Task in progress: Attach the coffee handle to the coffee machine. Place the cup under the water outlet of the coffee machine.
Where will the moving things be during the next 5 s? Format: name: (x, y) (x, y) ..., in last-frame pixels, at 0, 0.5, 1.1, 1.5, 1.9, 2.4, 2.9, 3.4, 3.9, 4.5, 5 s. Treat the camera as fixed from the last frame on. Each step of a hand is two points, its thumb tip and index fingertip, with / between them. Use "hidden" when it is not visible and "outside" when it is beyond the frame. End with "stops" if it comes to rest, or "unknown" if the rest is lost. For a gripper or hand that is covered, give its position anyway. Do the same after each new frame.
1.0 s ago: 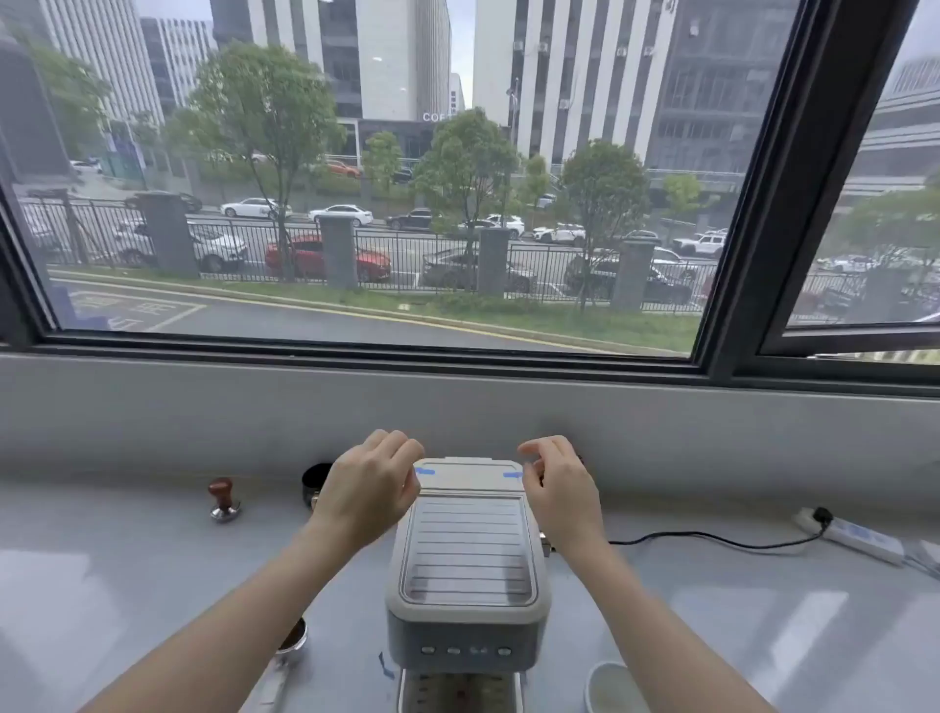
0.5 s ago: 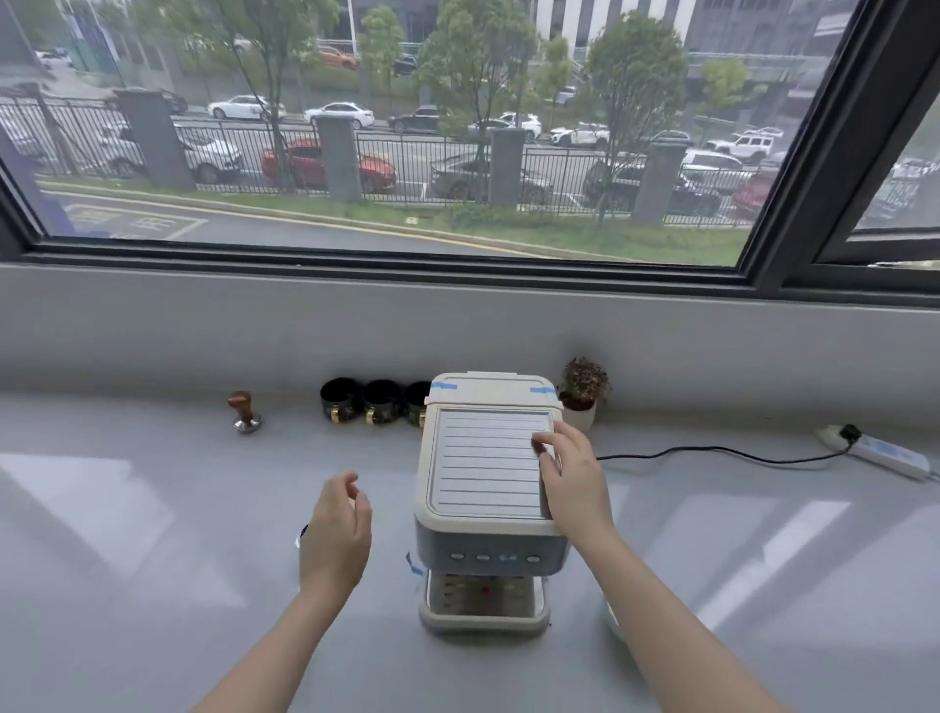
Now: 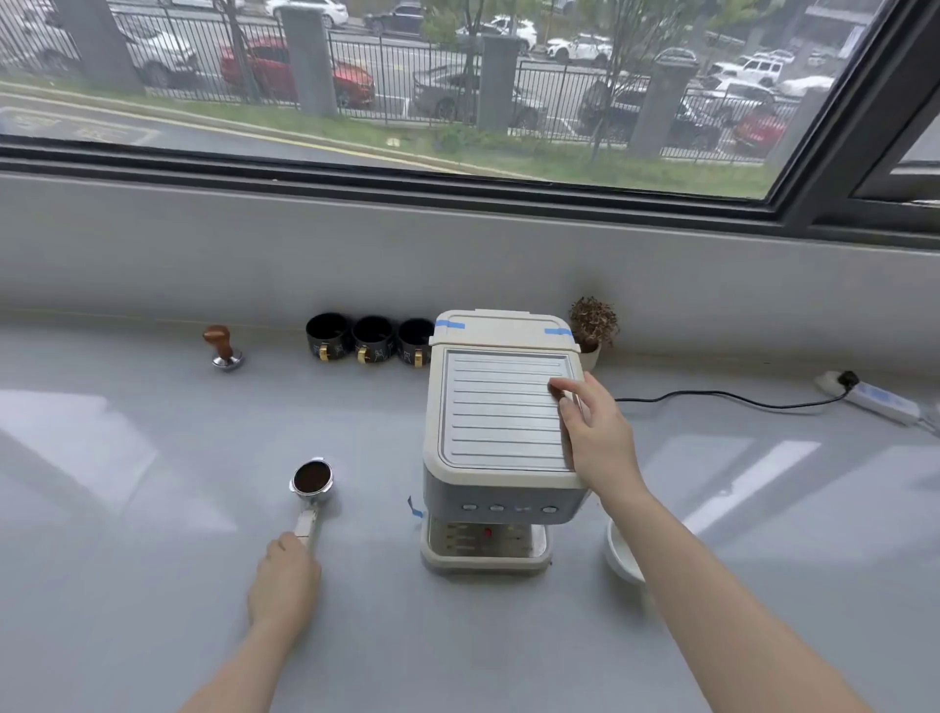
portafilter with cream handle: (305, 520) (392, 556) (454, 554) (455, 540) (430, 528) (478, 548) (499, 563) (496, 573) stops
white cup: (624, 553) (624, 553) (624, 553) (624, 553) (624, 553) (624, 553) (624, 553) (624, 553) (624, 553) (632, 548) (512, 541)
left hand: (297, 568)/(291, 564) (365, 592)/(367, 590) (430, 576)/(423, 592) (441, 545)/(432, 559) (431, 534)/(416, 541) (477, 573)/(477, 560) (520, 584)/(511, 601) (430, 519)/(434, 512) (446, 446)/(440, 405) stops
right hand: (565, 396)/(548, 381) (569, 396)/(552, 380) (568, 396)/(552, 381) (568, 397)/(552, 381) (569, 397)/(553, 381) (569, 399)/(553, 383) (575, 398)/(562, 371) (574, 401)/(559, 380) (672, 526)/(672, 510) (638, 572)/(633, 594) (532, 521)/(533, 552)

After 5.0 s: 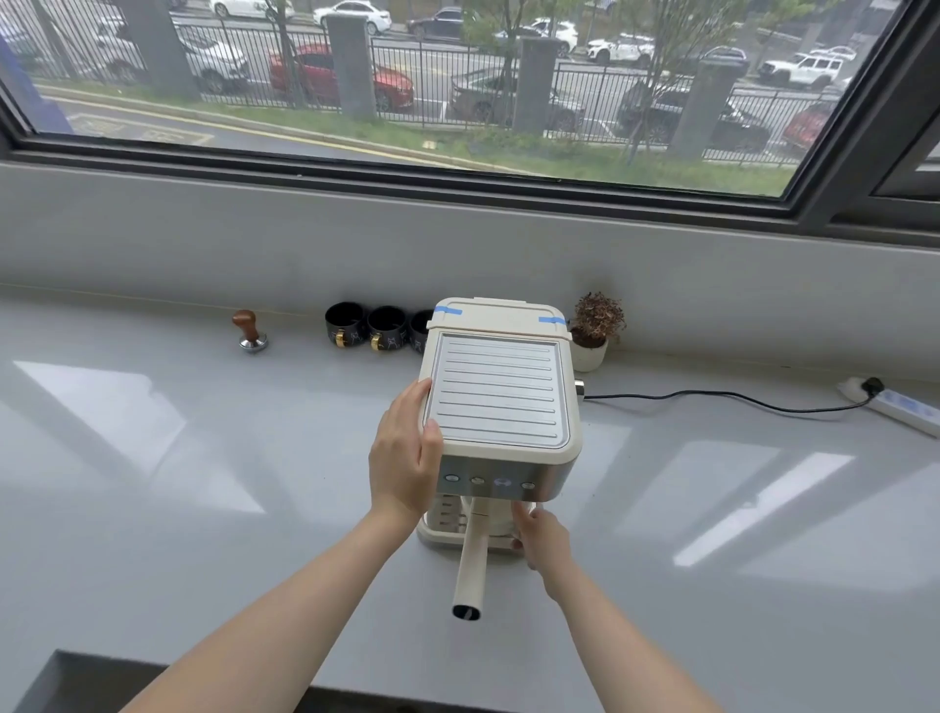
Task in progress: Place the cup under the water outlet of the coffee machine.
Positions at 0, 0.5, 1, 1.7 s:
right hand: (518, 501)/(516, 530) (522, 500)/(517, 517) (499, 486)/(570, 437) (497, 484)/(560, 444)

